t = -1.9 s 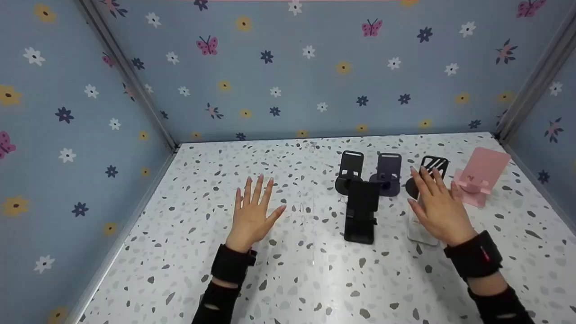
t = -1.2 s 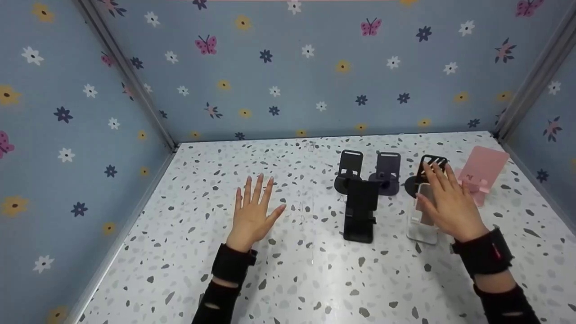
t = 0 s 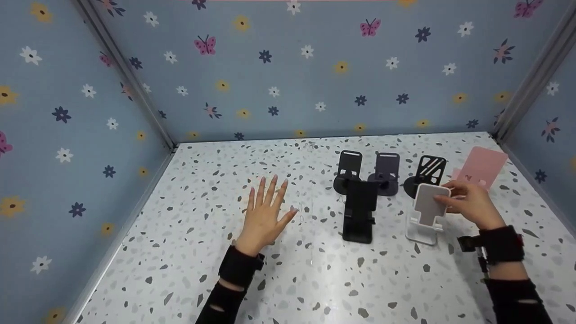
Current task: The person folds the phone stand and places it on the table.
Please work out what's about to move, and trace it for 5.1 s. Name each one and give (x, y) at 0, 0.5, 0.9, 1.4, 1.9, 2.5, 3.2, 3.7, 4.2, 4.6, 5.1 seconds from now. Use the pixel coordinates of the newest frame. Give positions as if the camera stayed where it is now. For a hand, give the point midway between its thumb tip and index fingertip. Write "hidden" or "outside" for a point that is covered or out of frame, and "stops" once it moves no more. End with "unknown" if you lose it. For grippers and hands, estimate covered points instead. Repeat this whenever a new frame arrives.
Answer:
white folding phone stand: (428, 212) (429, 213) (427, 208) (423, 202) (412, 194) (377, 195) (357, 195) stops
right hand: (428, 190) (430, 191) (430, 187) (428, 179) (418, 171) (384, 171) (361, 169) (346, 172) stops

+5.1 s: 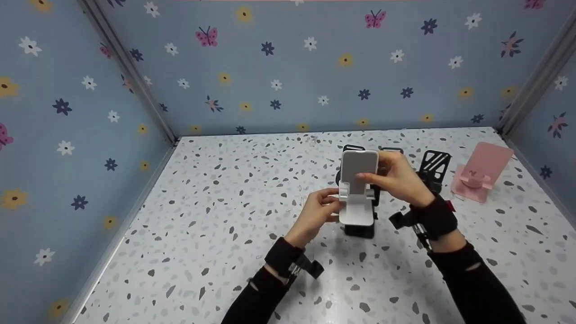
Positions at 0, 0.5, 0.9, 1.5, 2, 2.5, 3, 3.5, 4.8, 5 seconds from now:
left hand: (338, 194) (340, 195) (339, 193) (334, 187) (333, 179) (333, 180) (329, 177) (330, 179) (331, 185) (332, 186)
right hand: (350, 168) (350, 164) (353, 163) (345, 172) (345, 177) (341, 180) (358, 168) (363, 170) (358, 183) (358, 183)

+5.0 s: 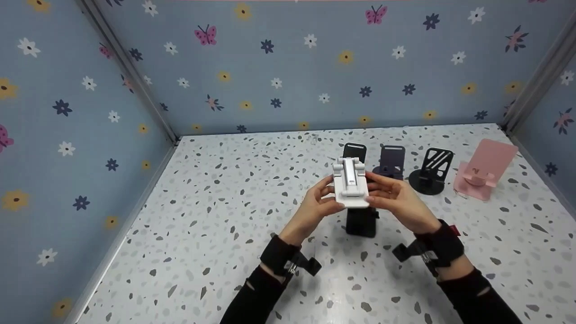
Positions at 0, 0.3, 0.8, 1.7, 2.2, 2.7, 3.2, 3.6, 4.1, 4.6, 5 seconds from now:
white folding phone stand: (351, 183) (351, 183) (352, 184) (365, 189) (397, 194) (423, 210) (438, 220) (442, 220) stops
right hand: (359, 182) (360, 182) (361, 182) (376, 188) (407, 195) (433, 211) (447, 217) (449, 217) (450, 219) (451, 215) (438, 202)

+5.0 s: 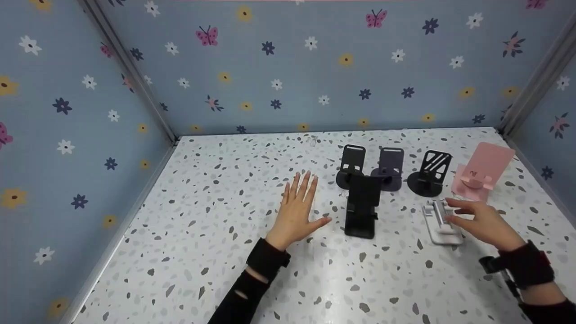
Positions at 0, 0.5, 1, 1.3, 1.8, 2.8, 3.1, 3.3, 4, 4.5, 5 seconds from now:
right hand: (437, 204) (386, 183) (366, 176) (362, 178) (361, 179) (360, 175) (355, 174) (355, 177) (357, 180) (357, 179) (361, 176)

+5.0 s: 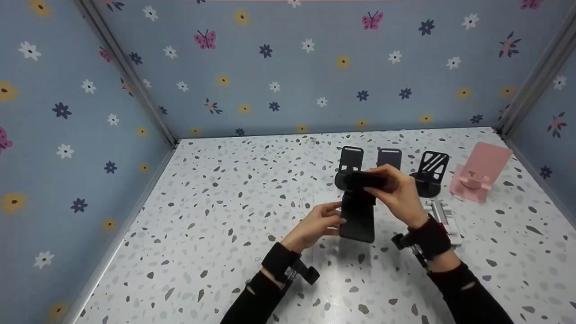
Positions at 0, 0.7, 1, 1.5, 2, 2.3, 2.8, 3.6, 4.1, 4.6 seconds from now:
black folding phone stand with rectangular base: (359, 205) (355, 203) (355, 203) (353, 203) (352, 201) (351, 201) (341, 194) stops
left hand: (339, 208) (338, 207) (338, 207) (336, 203) (332, 197) (336, 193) (326, 187) (324, 187) stops
right hand: (359, 177) (360, 180) (358, 182) (350, 188) (347, 191) (345, 189) (347, 177) (349, 183) stops

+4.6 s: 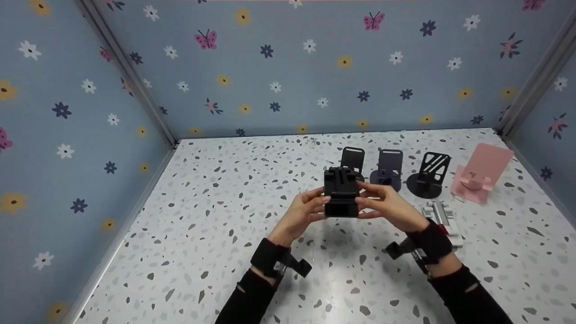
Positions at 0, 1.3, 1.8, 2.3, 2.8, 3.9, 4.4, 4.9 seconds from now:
black folding phone stand with rectangular base: (341, 192) (343, 189) (344, 189) (344, 187) (345, 187) (404, 189) (457, 196) (480, 212)
left hand: (322, 189) (324, 190) (326, 191) (324, 187) (312, 174) (313, 183) (313, 184) unknown
right hand: (350, 186) (351, 188) (351, 189) (352, 188) (354, 188) (414, 191) (469, 196) (490, 213)

